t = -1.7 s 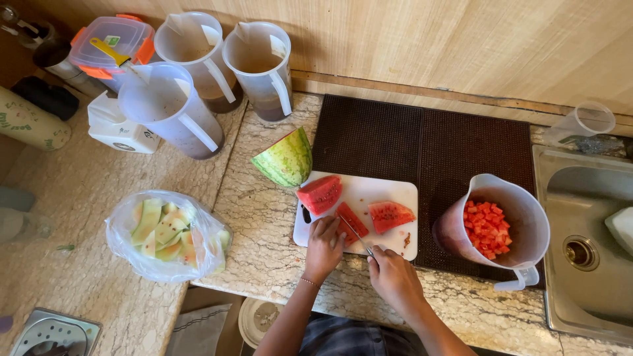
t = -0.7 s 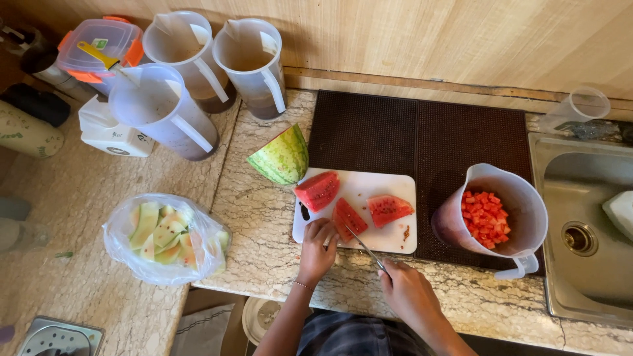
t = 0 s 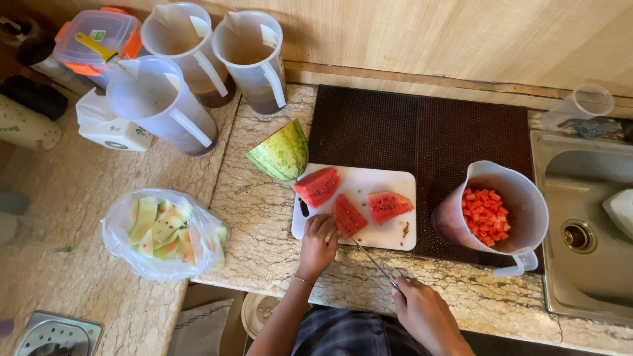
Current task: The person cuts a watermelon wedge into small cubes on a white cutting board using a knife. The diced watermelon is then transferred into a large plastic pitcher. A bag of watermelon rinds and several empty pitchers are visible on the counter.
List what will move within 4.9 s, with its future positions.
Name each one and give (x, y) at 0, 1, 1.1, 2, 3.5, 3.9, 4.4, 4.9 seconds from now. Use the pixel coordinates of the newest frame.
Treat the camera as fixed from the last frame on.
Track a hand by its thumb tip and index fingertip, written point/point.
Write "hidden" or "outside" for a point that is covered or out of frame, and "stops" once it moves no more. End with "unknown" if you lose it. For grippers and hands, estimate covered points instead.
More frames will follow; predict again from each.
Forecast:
black-handled kitchen knife: (382, 271) (377, 247) (374, 246) (370, 252) (366, 249) stops
left hand: (338, 230)/(335, 217) (346, 243)/(342, 212) (344, 239)/(339, 214) (362, 234)/(353, 214) (353, 236)/(348, 215) (353, 235)/(349, 217) (353, 233)/(347, 215) (344, 239)/(341, 216)
right hand: (395, 293)/(394, 287) (379, 269)/(386, 255) (374, 266)/(381, 253) (373, 270)/(376, 261) (371, 272)/(373, 264) (367, 261)/(366, 263) (368, 265)/(367, 265) (369, 268)/(370, 260)

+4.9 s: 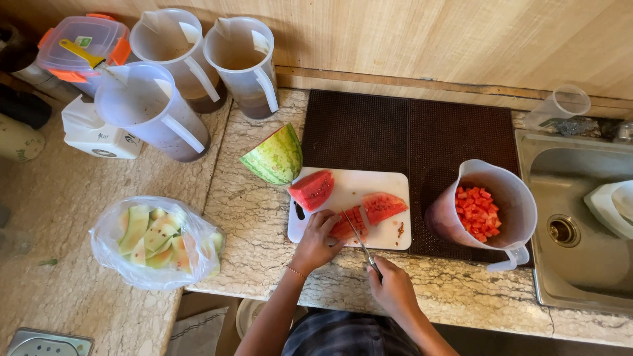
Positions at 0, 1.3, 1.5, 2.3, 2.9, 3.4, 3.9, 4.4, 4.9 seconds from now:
black-handled kitchen knife: (364, 249) (357, 250) (360, 253) (350, 249) (350, 244) (344, 251) (360, 236) (507, 240) (455, 279)
left hand: (344, 239)/(340, 217) (342, 239)/(334, 225) (341, 239)/(334, 224) (337, 240)/(327, 227) (333, 240)/(325, 226) (328, 237)/(324, 229) (328, 235)/(325, 229) (328, 226)/(329, 222) (326, 227)/(328, 221)
right hand: (369, 268)/(370, 259) (363, 267)/(362, 262) (369, 272)/(370, 261) (358, 268)/(358, 263) (354, 261)/(356, 252) (352, 267)/(351, 270) (367, 258)/(361, 253) (503, 267)/(513, 248) (464, 311)/(463, 292)

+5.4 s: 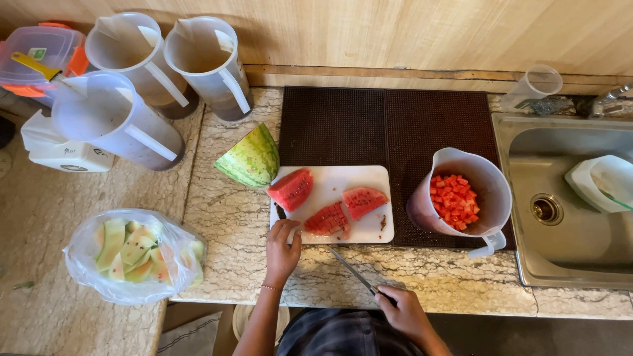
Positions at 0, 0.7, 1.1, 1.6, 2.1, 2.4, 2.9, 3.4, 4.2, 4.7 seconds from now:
black-handled kitchen knife: (363, 281) (381, 272) (379, 270) (363, 247) (354, 239) (354, 238) (358, 238) (481, 216) (525, 222) (416, 250)
left hand: (296, 232)/(299, 224) (340, 237)/(333, 213) (349, 228)/(339, 206) (351, 232)/(338, 196) (344, 229)/(332, 197) (344, 228)/(333, 197) (345, 226)/(326, 195) (343, 216)/(342, 205) (456, 192)/(464, 171) (339, 224)/(343, 209)
right hand: (377, 297)/(377, 289) (397, 291)/(390, 293) (394, 288)/(387, 295) (376, 267)/(370, 276) (365, 250)/(361, 261) (365, 248)/(359, 257) (369, 247)/(358, 254) (487, 240)/(492, 227) (522, 252)/(534, 240) (430, 277)/(425, 263)

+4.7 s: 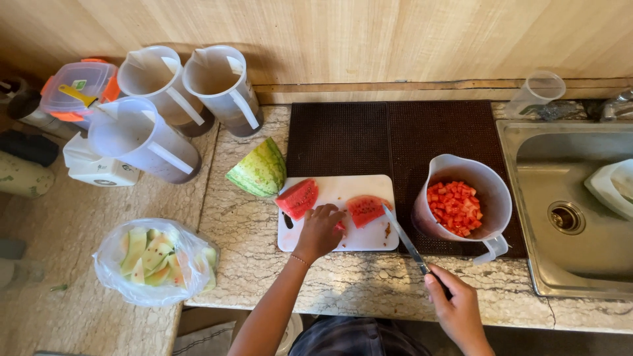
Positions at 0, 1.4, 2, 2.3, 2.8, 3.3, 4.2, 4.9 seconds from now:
black-handled kitchen knife: (413, 252) (345, 247) (399, 233) (494, 220) (527, 232) (393, 254) (339, 248) (443, 230)
red watermelon wedge: (339, 226) (321, 230) (328, 227) (327, 229) (326, 231) (326, 231) (319, 230) (430, 194)
left hand: (341, 230)/(345, 215) (321, 244)/(314, 220) (334, 229)/(330, 215) (335, 221)/(337, 223) (429, 195)/(436, 188) (307, 237)/(309, 225) (318, 244)/(313, 223) (329, 226)/(327, 212)
right hand: (427, 279)/(423, 266) (355, 255)/(354, 268) (411, 251)/(398, 254) (503, 245)/(503, 234) (531, 260)/(539, 248) (410, 282)/(402, 284) (351, 256)/(347, 266) (458, 253)/(442, 253)

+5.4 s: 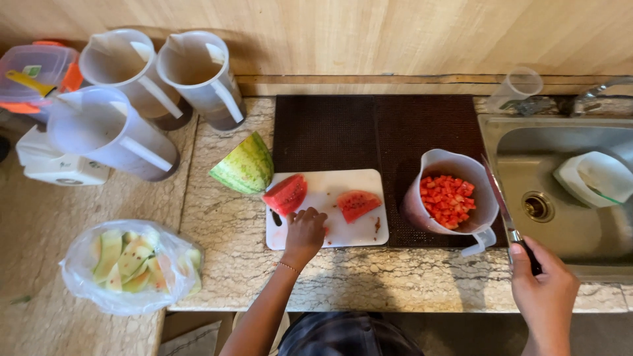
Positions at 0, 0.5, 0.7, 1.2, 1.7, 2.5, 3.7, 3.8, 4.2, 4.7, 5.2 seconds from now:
black-handled kitchen knife: (507, 220) (429, 239) (367, 255) (340, 244) (339, 243) (434, 221) (367, 252) (368, 255) (356, 256) (482, 230) (525, 240)
left hand: (315, 227)/(324, 222) (319, 242)/(324, 218) (316, 249)/(301, 217) (326, 240)/(320, 222) (327, 238)/(320, 216) (420, 211)/(422, 183) (325, 230)/(326, 230) (328, 229)/(329, 228) (330, 229)/(333, 225) (453, 182)/(463, 179) (364, 196)/(373, 184)
right hand: (517, 248)/(523, 238) (444, 266)/(442, 250) (381, 273)/(375, 271) (353, 255)/(347, 263) (351, 251)/(345, 259) (446, 248)/(439, 230) (384, 269)/(379, 272) (381, 271)/(376, 274) (370, 270)/(366, 278) (491, 262)/(486, 250) (528, 266)/(533, 258)

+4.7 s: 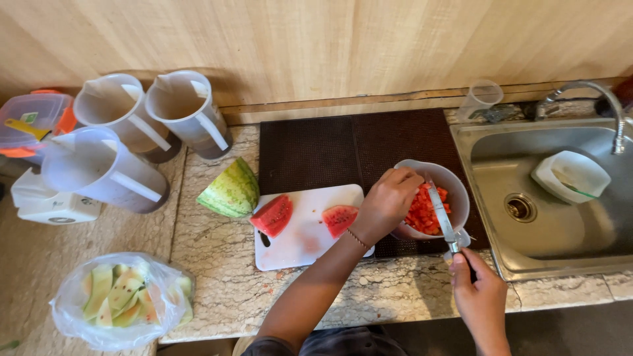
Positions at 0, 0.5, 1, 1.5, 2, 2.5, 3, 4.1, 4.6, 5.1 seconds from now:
black-handled kitchen knife: (447, 229) (488, 235) (463, 233) (439, 245) (363, 256) (338, 246) (337, 246) (326, 239) (329, 246) (331, 252)
red watermelon wedge: (339, 220) (339, 220) (349, 216) (330, 214) (325, 229) (320, 231) stops
left hand: (413, 187)/(421, 183) (340, 208)/(347, 197) (348, 227)/(342, 211) (351, 223)/(370, 211) (335, 215)/(322, 211) (310, 253)/(310, 225) (316, 252)/(308, 220) (318, 247)/(310, 218) stops
right hand: (457, 258)/(453, 248) (492, 259)/(498, 251) (470, 262)/(473, 248) (447, 271)/(447, 255) (372, 275)/(372, 270) (340, 259)/(338, 257) (341, 266)/(345, 248) (327, 255)/(328, 238) (332, 267)/(332, 245) (334, 271)/(336, 251)

